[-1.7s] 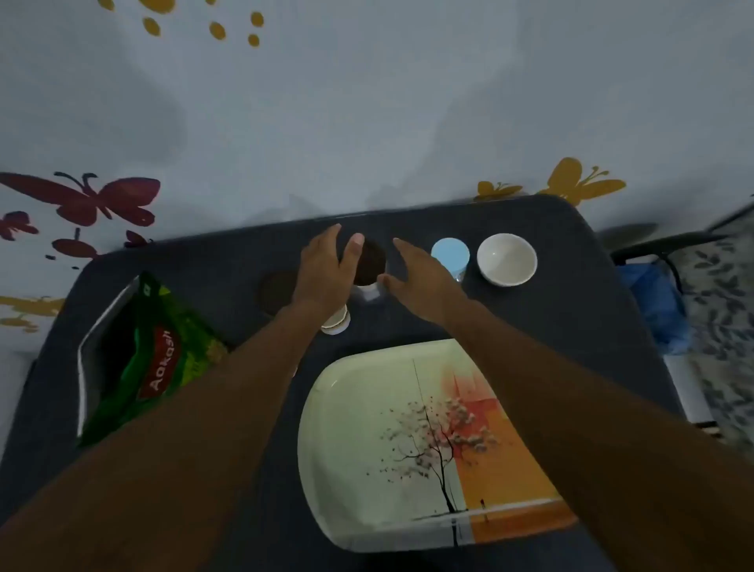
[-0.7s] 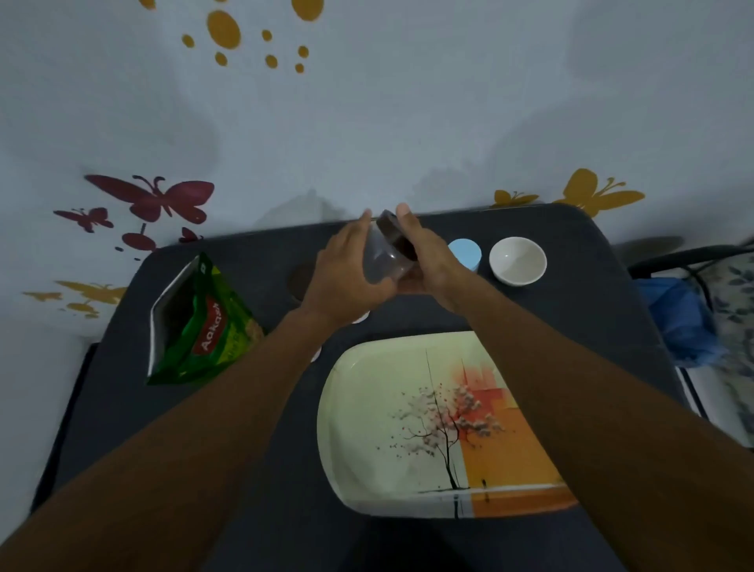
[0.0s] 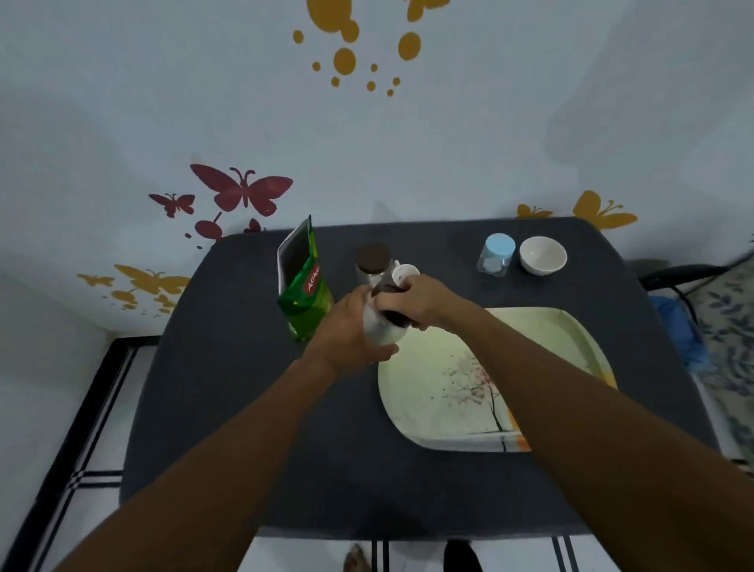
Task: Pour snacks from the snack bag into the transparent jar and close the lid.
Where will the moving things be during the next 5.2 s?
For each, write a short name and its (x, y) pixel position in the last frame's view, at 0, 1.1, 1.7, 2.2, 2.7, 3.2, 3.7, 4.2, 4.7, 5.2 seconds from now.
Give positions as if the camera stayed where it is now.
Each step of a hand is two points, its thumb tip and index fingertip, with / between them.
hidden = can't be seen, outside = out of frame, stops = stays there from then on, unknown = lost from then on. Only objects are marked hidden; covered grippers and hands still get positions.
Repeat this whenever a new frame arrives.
transparent jar: (381, 322) (311, 384) (301, 393) (303, 400) stops
brown jar lid: (392, 307) (318, 374) (344, 380) (339, 390) (347, 401) stops
green Aakash snack bag: (304, 287) (304, 287) (304, 287) (304, 287) (305, 295) (310, 301) (292, 213) (290, 134) (315, 247) (323, 291)
left hand: (396, 348)/(371, 290) (310, 418)/(297, 355) (293, 434)/(292, 373) (277, 405)/(271, 350) (284, 275)/(282, 274) (266, 266)/(274, 281) (215, 167)/(234, 164) (111, 77)/(153, 91) (202, 239)/(222, 248) (215, 286)/(237, 283)
right hand: (373, 299)/(393, 304) (285, 361)/(321, 350) (329, 402)/(344, 362) (333, 400)/(342, 360) (320, 290)/(314, 270) (324, 287)/(320, 302) (355, 236)/(356, 253) (390, 140)/(340, 169) (373, 247)/(367, 263) (399, 282)/(382, 289)

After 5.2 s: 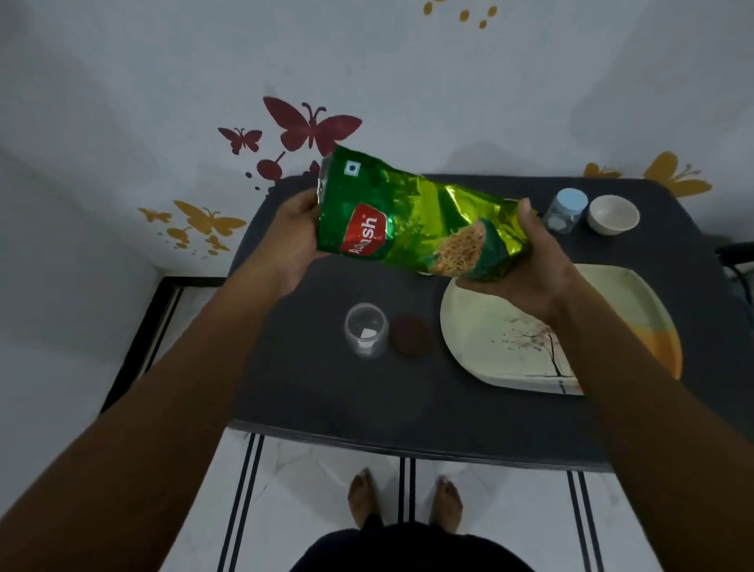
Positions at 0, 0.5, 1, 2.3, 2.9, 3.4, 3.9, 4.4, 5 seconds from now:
green Aakash snack bag: (415, 221) (417, 254) (424, 274) (416, 268) stops
left hand: (329, 200)/(350, 199) (326, 236)/(331, 251) (334, 255)/(353, 269) (335, 261)/(350, 270) (339, 258)/(351, 267) (354, 308)/(352, 277) (350, 279)/(349, 270) (349, 285)/(349, 276) (344, 285)/(344, 280)
right hand: (510, 206)/(476, 221) (478, 243)/(475, 236) (481, 228)/(485, 237) (463, 226)/(483, 228) (474, 217)/(492, 226) (478, 221)/(494, 229) (474, 220)/(492, 222) (476, 221)/(497, 222) (474, 221)/(498, 217)

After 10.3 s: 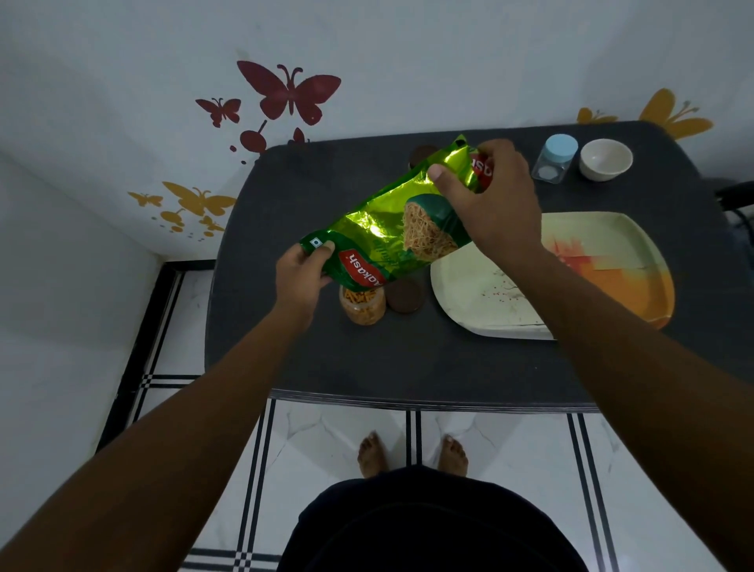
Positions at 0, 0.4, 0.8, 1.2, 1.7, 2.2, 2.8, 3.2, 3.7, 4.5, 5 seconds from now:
green Aakash snack bag: (395, 219) (392, 221) (392, 220) (387, 228) (397, 231) (425, 240) (448, 224) (415, 194) (325, 222) (293, 199) (287, 200)
left hand: (328, 246)/(329, 239) (327, 247)/(327, 241) (326, 248)/(326, 241) (326, 254)/(325, 247) (333, 248)/(331, 244) (355, 232)/(351, 233) (421, 186)/(414, 189) (414, 153)/(406, 149) (320, 213)/(339, 184) (258, 162)/(264, 156) (229, 177)/(241, 152)
right hand: (435, 164)/(474, 155) (431, 168)/(468, 154) (428, 171)/(470, 149) (418, 189)/(462, 151) (437, 188)/(477, 162) (495, 203)/(509, 202) (521, 241)/(502, 252) (479, 235)/(452, 256) (354, 146)/(380, 127) (296, 162)/(291, 154) (324, 166)/(312, 157)

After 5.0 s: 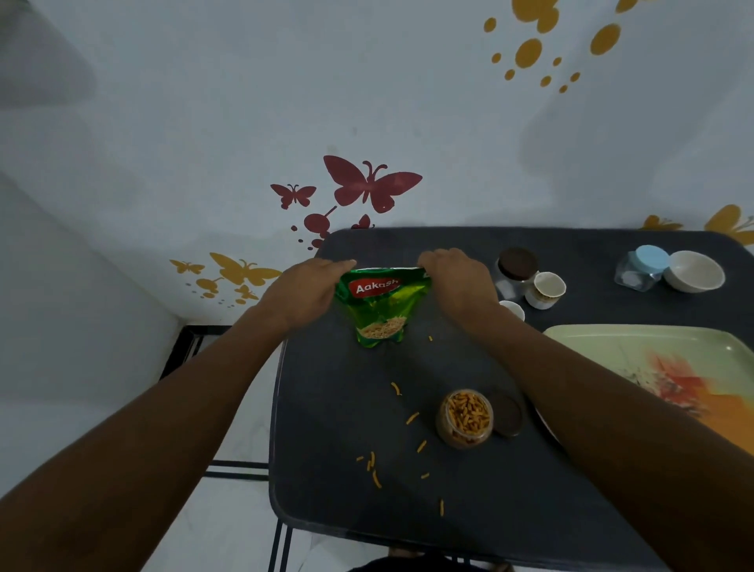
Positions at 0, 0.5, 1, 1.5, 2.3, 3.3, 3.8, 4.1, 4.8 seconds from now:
green Aakash snack bag: (382, 303) (387, 299) (400, 298) (381, 300) stops
left hand: (335, 283)/(348, 257) (361, 288)/(361, 253) (387, 301)/(384, 259) (408, 370)/(418, 353) (396, 392)/(398, 390) (410, 415)/(414, 395) (383, 493)/(389, 447) (382, 471)/(387, 459) (375, 463)/(380, 447)
right hand: (441, 279)/(427, 268) (439, 276)/(432, 264) (448, 290)/(452, 251) (452, 329)/(462, 326) (438, 347)/(424, 343) (476, 422)/(462, 407) (417, 448)/(395, 413) (422, 447)/(409, 436) (424, 431)/(409, 424)

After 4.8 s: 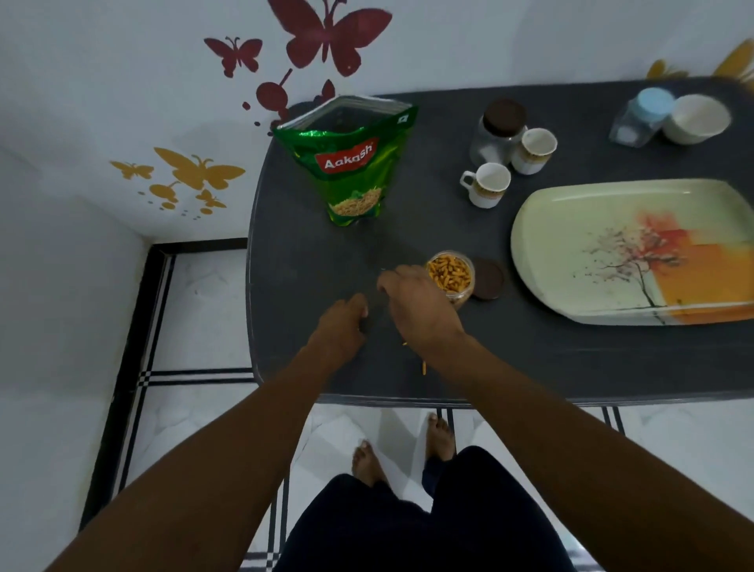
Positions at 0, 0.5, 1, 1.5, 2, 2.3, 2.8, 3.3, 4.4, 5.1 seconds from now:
left hand: (356, 335)/(361, 320) (367, 330)/(375, 321) (381, 303)/(380, 291) (447, 268)/(446, 258) (369, 366)/(363, 343) (363, 357)/(365, 355) (394, 298)/(395, 296) (411, 281)/(410, 266) (329, 338)/(326, 325) (386, 313)/(389, 311)
right hand: (403, 293)/(387, 289) (456, 282)/(444, 264) (414, 329)/(410, 322) (413, 339)/(408, 334) (415, 339)/(411, 333) (409, 349)/(399, 341) (409, 347)/(402, 327) (407, 350)/(402, 337) (406, 346)/(420, 342) (416, 321)/(425, 326)

